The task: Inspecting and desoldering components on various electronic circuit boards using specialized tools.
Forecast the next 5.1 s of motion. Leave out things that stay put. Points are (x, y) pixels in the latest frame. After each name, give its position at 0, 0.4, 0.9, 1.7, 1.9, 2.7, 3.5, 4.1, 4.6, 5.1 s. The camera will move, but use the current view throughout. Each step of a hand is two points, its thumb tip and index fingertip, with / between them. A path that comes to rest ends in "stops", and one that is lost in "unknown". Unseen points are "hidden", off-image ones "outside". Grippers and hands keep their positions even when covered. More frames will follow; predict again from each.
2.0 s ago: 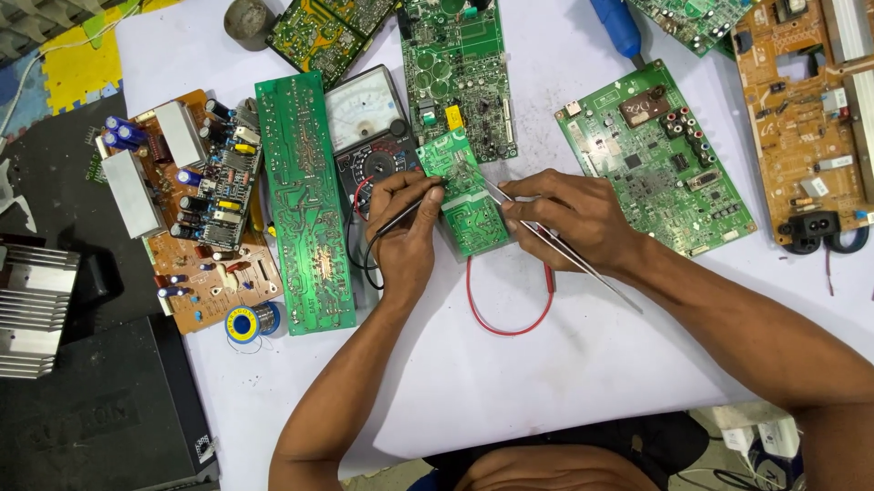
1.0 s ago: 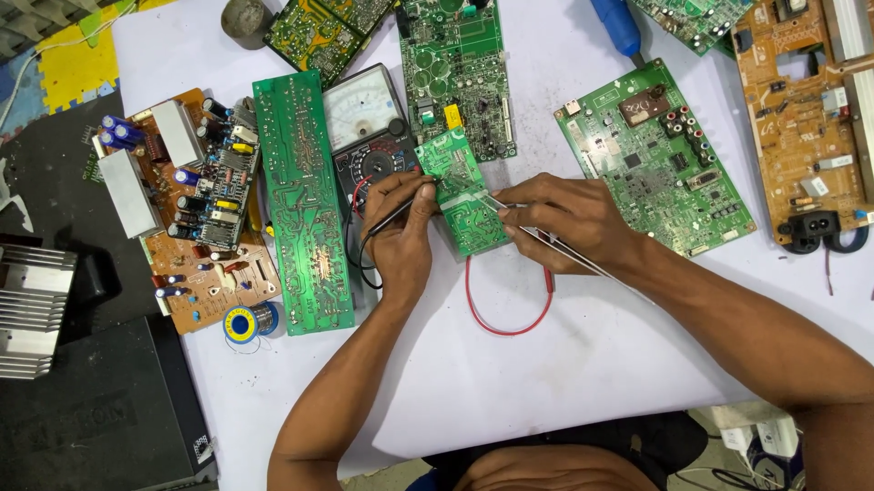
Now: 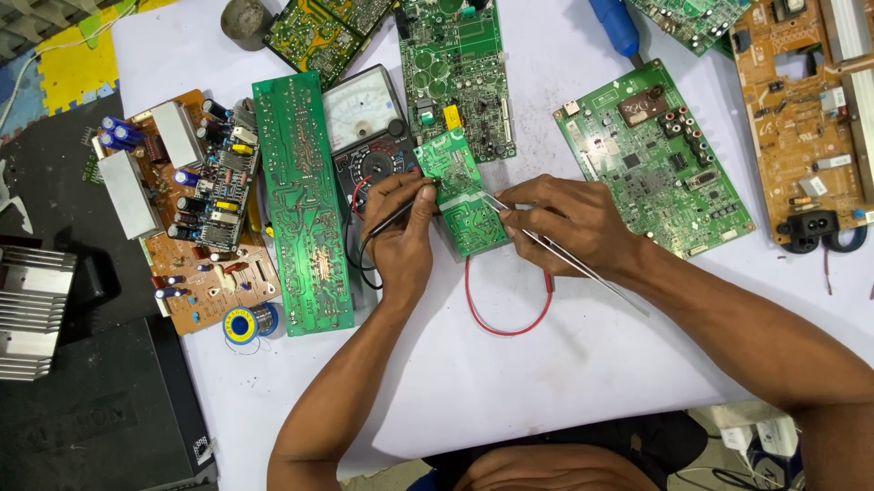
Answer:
long metal tweezers: (563, 254) (542, 243) (538, 238) (554, 249) (565, 252) (545, 237) (562, 245) (542, 240) (544, 239) (558, 253)

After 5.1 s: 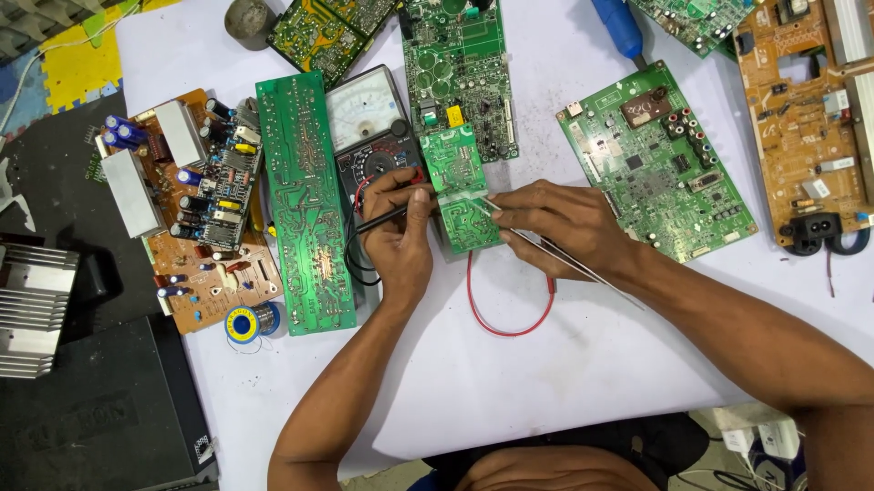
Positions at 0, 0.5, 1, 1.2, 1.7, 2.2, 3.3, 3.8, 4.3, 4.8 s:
long metal tweezers: (560, 254) (560, 249) (563, 239) (551, 236) (548, 240) (543, 251) (543, 262) (559, 260) (571, 210) (547, 213)
black multimeter probe: (386, 217) (391, 219) (389, 218) (386, 218) (392, 221) (404, 223) (398, 222) (400, 223) (383, 219) (389, 207)
left hand: (420, 193)/(430, 201) (426, 191)/(429, 190) (425, 192)/(429, 192) (419, 191)/(423, 188) (426, 191)/(425, 186) (437, 193)/(429, 186) (429, 191)/(427, 185) (430, 189)/(430, 189) (427, 204)/(430, 194) (441, 200)/(430, 179)
right hand: (501, 229)/(497, 222) (506, 220)/(502, 216) (512, 210)/(508, 203) (505, 212)/(501, 207) (508, 225)/(503, 218) (500, 227)/(498, 222) (495, 239)/(495, 234) (508, 231)/(506, 227) (513, 207)/(505, 193) (475, 208)/(468, 202)

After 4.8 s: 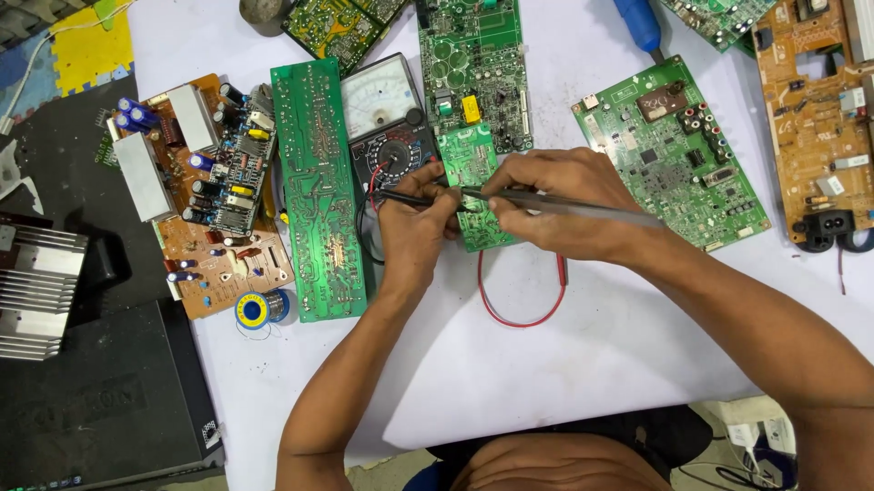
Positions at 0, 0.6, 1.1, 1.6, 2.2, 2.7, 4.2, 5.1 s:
small green circuit board with white stripe: (477, 187) (478, 185) (475, 189) (478, 183) (508, 178) stops
long metal tweezers: (563, 207) (607, 184) (607, 167) (603, 163) (680, 60) (604, 114) stops
black multimeter probe: (404, 198) (393, 187) (414, 203) (416, 199) (400, 191) (468, 198) stops
blue and yellow desoldering pump: (638, 22) (638, 22) (638, 22) (638, 22) (638, 22) (638, 1) (574, 243) (358, 105)
left hand: (456, 192)/(445, 170) (441, 165)/(439, 167) (451, 185)/(446, 175) (451, 185)/(449, 176) (418, 177)/(436, 190) (447, 243)/(472, 254) (514, 290)/(505, 260) (415, 189)/(453, 144)
right hand: (495, 199)/(488, 193) (509, 175)/(513, 158) (500, 189)/(504, 180) (501, 180)/(503, 169) (558, 184)/(569, 193) (631, 61)/(664, 57) unknown

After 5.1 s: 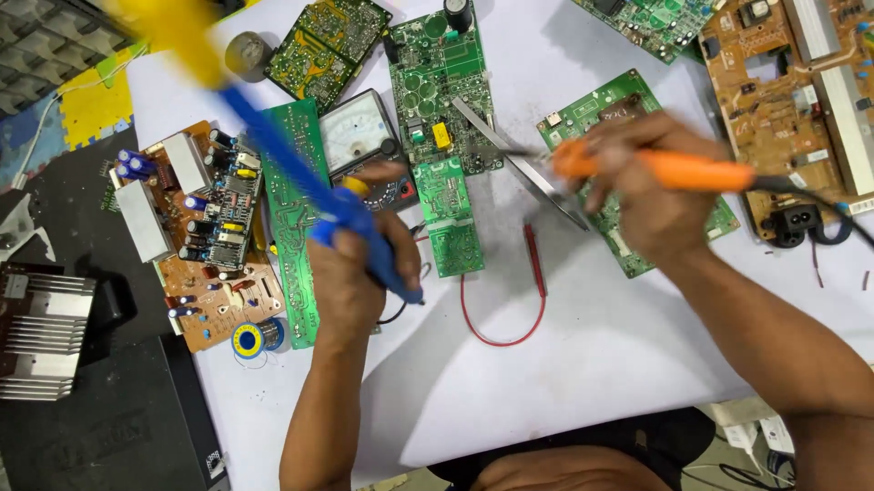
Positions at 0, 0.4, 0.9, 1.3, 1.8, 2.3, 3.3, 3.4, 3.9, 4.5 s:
blue and yellow desoldering pump: (294, 164) (223, 164) (245, 163) (275, 135) (531, 282) (234, 159) (318, 147) (497, 183) (518, 277) (224, 171)
orange soldering iron: (642, 166) (554, 225) (555, 224) (696, 131) (544, 245) (556, 218) (726, 126) (759, 85) (534, 223) (564, 205)
left hand: (362, 227)/(408, 179) (239, 191)/(276, 132) (268, 196)/(302, 139) (346, 189)/(327, 134) (527, 299)/(522, 276) (243, 189)/(289, 127) (382, 186)/(351, 145) (475, 238)/(450, 195) (499, 289)/(499, 271) (233, 184)/(276, 137)
right hand: (614, 141)/(608, 149) (520, 219)/(521, 209) (522, 217)/(523, 208) (712, 153)/(686, 104) (551, 290)/(513, 230) (527, 209)/(524, 204) (727, 140)/(714, 99) (800, 108)/(763, 40) (553, 243)/(528, 198) (539, 196)/(530, 186)

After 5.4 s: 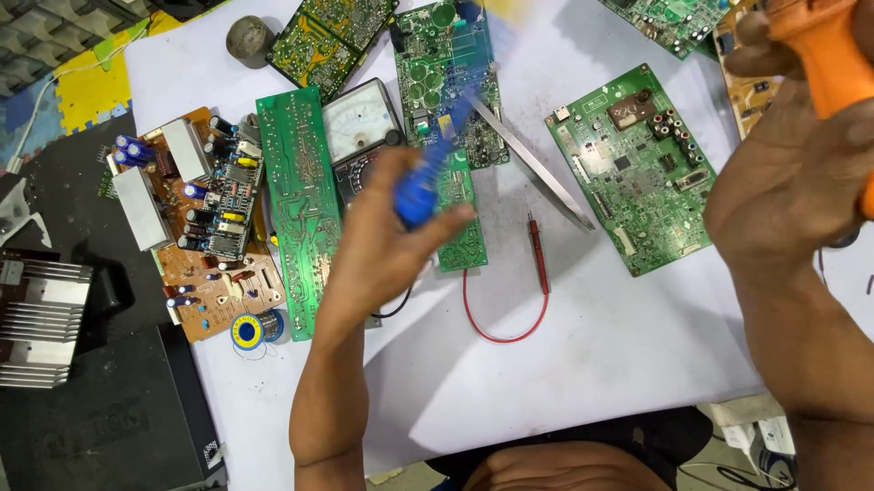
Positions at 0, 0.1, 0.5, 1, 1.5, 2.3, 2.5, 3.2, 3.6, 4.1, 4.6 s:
blue and yellow desoldering pump: (440, 150) (526, 249) (519, 264) (231, 153) (247, 160) (502, 236) (337, 124) (259, 161) (508, 241) (512, 266) (479, 242)
orange soldering iron: (830, 61) (762, 99) (611, 168) (568, 196) (587, 180) (691, 116) (599, 180) (561, 207) (701, 112) (629, 157) (700, 127)
left hand: (464, 218)/(434, 176) (506, 276)/(492, 232) (519, 285)/(515, 250) (233, 176)/(285, 120) (277, 182)/(309, 137) (487, 273)/(487, 234) (392, 163)/(402, 130) (289, 185)/(315, 142) (487, 272)/(477, 232) (500, 280)/(510, 252) (471, 277)/(464, 238)
right hand: (841, 114)/(826, 16) (810, 133)/(760, 38) (630, 196)/(616, 135) (535, 186)/(541, 182) (559, 168)/(560, 157) (663, 133)/(660, 97) (566, 171)/(566, 163) (529, 200)/(535, 188) (737, 149)/(721, 57) (662, 223)/(626, 141) (695, 165)/(686, 107)

